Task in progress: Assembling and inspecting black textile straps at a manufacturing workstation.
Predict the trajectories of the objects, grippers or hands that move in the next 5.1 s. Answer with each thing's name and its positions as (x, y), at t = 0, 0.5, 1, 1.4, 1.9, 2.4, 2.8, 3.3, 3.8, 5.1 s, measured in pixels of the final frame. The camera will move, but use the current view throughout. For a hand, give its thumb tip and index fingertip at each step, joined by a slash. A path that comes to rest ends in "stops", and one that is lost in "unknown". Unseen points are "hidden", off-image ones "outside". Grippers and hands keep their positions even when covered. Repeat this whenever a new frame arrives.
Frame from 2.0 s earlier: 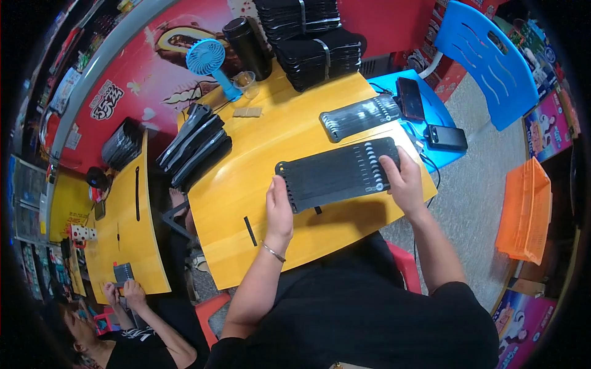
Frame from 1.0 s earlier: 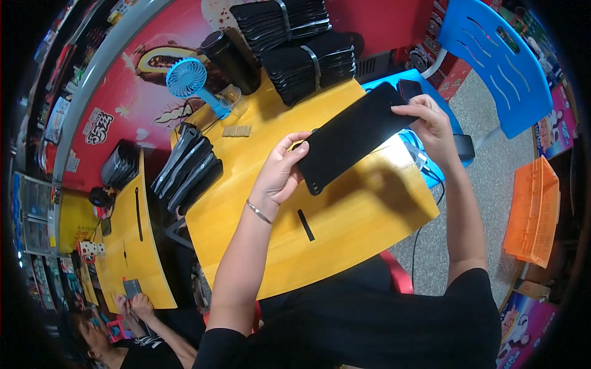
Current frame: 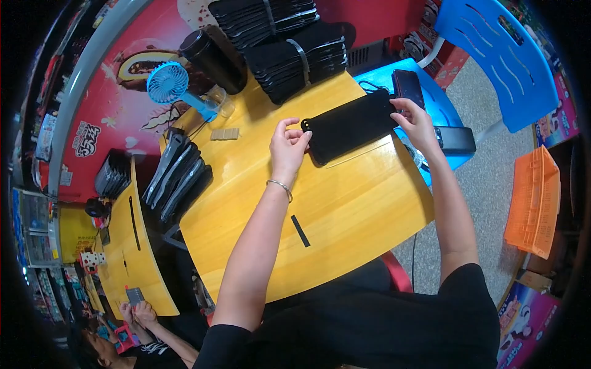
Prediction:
black sheet of joined straps: (350, 126) (349, 128) (349, 127) (349, 128) (350, 127) (358, 125) (373, 118) (262, 200) (250, 188) (257, 185)
small brown cardboard strip: (224, 134) (224, 134) (224, 134) (224, 134) (224, 134) (224, 134) (224, 134) (224, 134) (228, 132) (257, 185)
left hand: (312, 131)/(302, 119) (319, 135)/(304, 122) (337, 155)/(317, 121) (336, 155)/(318, 123) (336, 155)/(320, 121) (336, 154)/(324, 130) (337, 165)/(309, 107) (214, 194)/(227, 179) (232, 193)/(228, 186) (238, 189)/(228, 181)
right hand: (394, 112)/(395, 99) (394, 113)/(392, 101) (393, 113)/(391, 102) (394, 112)/(390, 102) (392, 110)/(388, 100) (390, 106)/(394, 102) (426, 92)/(425, 76) (312, 169)/(298, 174) (237, 127)/(239, 117) (261, 185)/(258, 165)

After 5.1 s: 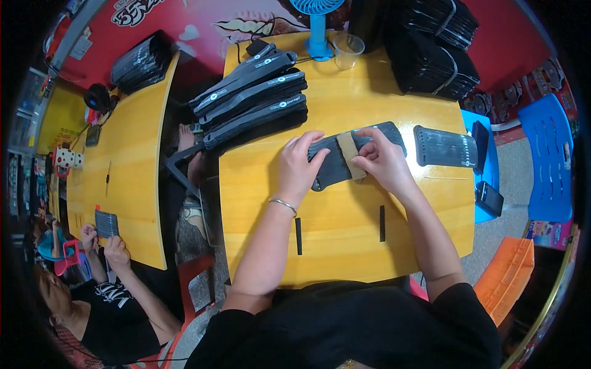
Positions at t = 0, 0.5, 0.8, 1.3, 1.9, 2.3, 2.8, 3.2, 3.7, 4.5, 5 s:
black sheet of joined straps: (356, 155) (357, 154) (358, 154) (356, 155) (357, 154) (356, 157) (354, 157) (353, 161) (353, 165) (354, 166) (349, 168)
small brown cardboard strip: (351, 155) (350, 154) (351, 155) (349, 156) (347, 153) (330, 160) (296, 191) (299, 187) (300, 184) (285, 177) (323, 117)
left hand: (327, 148)/(322, 134) (329, 150)/(324, 134) (329, 148)/(325, 133) (329, 141)/(330, 124) (327, 139)/(328, 129) (303, 181)/(296, 161) (309, 200)/(296, 175) (317, 204)/(304, 176) (318, 200)/(304, 183) (294, 195)/(287, 183) (311, 135)/(307, 121)
right hand: (358, 157)/(363, 135) (357, 157)/(360, 136) (359, 155)/(354, 139) (357, 158)/(351, 145) (353, 158)/(349, 143) (334, 176)/(336, 160) (333, 182)/(324, 164) (330, 186)/(324, 171) (329, 189)/(326, 179) (326, 190)/(322, 176) (373, 165)/(381, 145)

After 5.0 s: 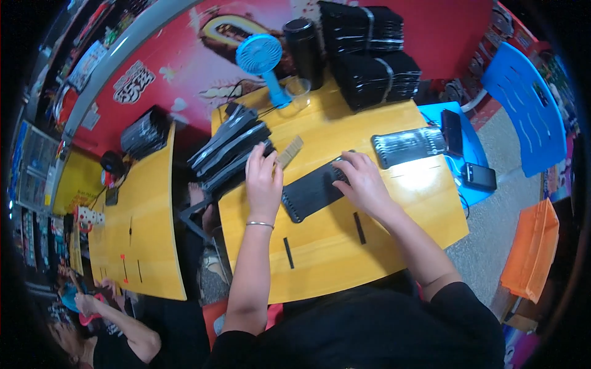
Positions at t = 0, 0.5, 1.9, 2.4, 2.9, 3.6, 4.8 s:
black sheet of joined straps: (319, 187) (325, 187) (406, 145) (406, 147) (404, 147) (410, 149) (411, 145)
small brown cardboard strip: (289, 152) (312, 141) stops
left hand: (283, 169)/(276, 158) (306, 208)/(290, 180) (386, 148)/(378, 134) (384, 150)/(377, 135) (386, 150)/(380, 133) (369, 152)/(363, 135) (376, 153)/(368, 143)
right hand: (341, 180)/(341, 162) (359, 173)/(359, 156) (441, 143)/(443, 133) (438, 145)/(440, 133) (436, 149)/(438, 135) (447, 143)/(450, 129) (392, 174)/(382, 126)

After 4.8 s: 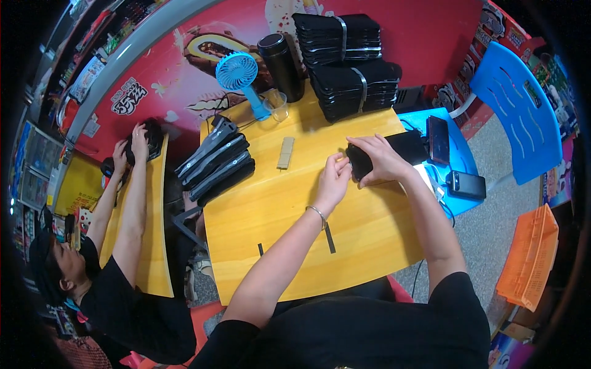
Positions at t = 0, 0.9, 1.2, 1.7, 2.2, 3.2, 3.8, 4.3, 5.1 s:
bundle of black logo straps: (226, 182) (226, 182) (226, 182) (226, 182) (226, 182) (225, 189) (235, 238) (259, 239) (247, 257)
left hand: (350, 163)/(344, 153) (360, 175)/(348, 156) (359, 176)/(349, 156) (352, 176)/(345, 152) (217, 163)/(208, 151) (234, 175)/(222, 150) (235, 174)/(219, 148) (266, 239)/(274, 226) (253, 261)/(263, 245)
right hand: (367, 183)/(354, 135) (368, 170)/(368, 154) (365, 173)/(359, 150) (356, 171)/(349, 143) (341, 167)/(336, 154) (257, 178)/(259, 170) (263, 224)/(263, 215) (356, 195)/(358, 184) (304, 162)/(299, 154)

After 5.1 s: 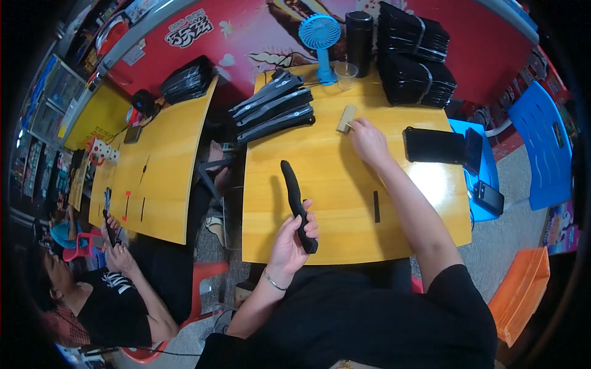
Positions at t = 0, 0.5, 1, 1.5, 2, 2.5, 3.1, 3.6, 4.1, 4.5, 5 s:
small brown cardboard strip: (346, 118) (334, 107) stops
bundle of black logo straps: (297, 206) (294, 193) (275, 200) (272, 213) (277, 242) (291, 255) (291, 184) (295, 172) (311, 180) (336, 180) (333, 181)
thin wooden pick: hidden hidden hidden (343, 223) (343, 223) (339, 222) (335, 218) (334, 210) (344, 222) hidden hidden
left hand: (298, 213)/(310, 199) (298, 203)/(315, 189) (319, 213)/(307, 184) (327, 216)/(313, 191) (331, 220)/(313, 201) (334, 221)/(318, 213) (323, 211)/(322, 192) (337, 216)/(327, 186) (340, 234)/(346, 212) (342, 230)/(351, 214) (347, 227)/(354, 213)
right hand: (359, 131)/(356, 123) (346, 126)/(338, 117) (357, 209)/(343, 187) (356, 229)/(344, 210) (356, 230)/(343, 210) (347, 227)/(340, 208) (345, 219)/(339, 202) (349, 215)/(341, 204) (369, 221)/(358, 212) (351, 242)/(349, 217) (345, 239)/(345, 216)

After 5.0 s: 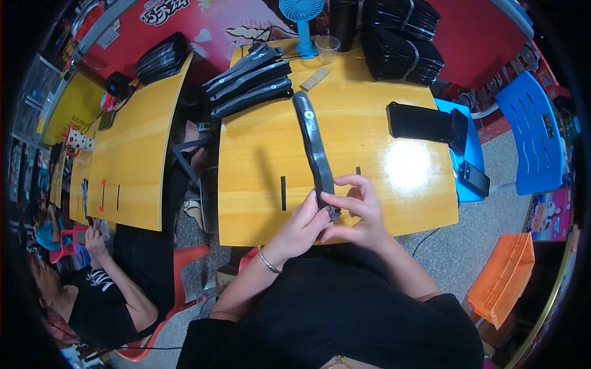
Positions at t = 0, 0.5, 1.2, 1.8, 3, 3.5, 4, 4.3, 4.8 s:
bundle of black logo straps: (316, 154) (310, 152) (350, 170) (257, 196) (251, 167) (242, 181) (244, 203) (251, 222) (260, 241)
single black strap: hidden hidden (376, 174) (401, 71) (376, 116) stops
thin wooden pick: hidden hidden (389, 193) (479, 62) hidden (324, 196) (326, 193) (324, 194) (319, 193)
left hand: (330, 205)/(338, 191) (337, 203)/(339, 192) (321, 215)/(322, 211) (247, 241)/(255, 234) (300, 183)/(301, 167) (305, 187)/(299, 170) (313, 190)/(298, 173) (314, 190)/(297, 175) (314, 191)/(295, 179)
right hand: (329, 218)/(329, 194) (329, 221)/(330, 189) (397, 154)/(384, 156) (455, 54)/(443, 49) (370, 174)/(364, 155) (338, 203)/(329, 176) (338, 200)/(331, 178) (336, 196)/(329, 176) (328, 197)/(321, 183)

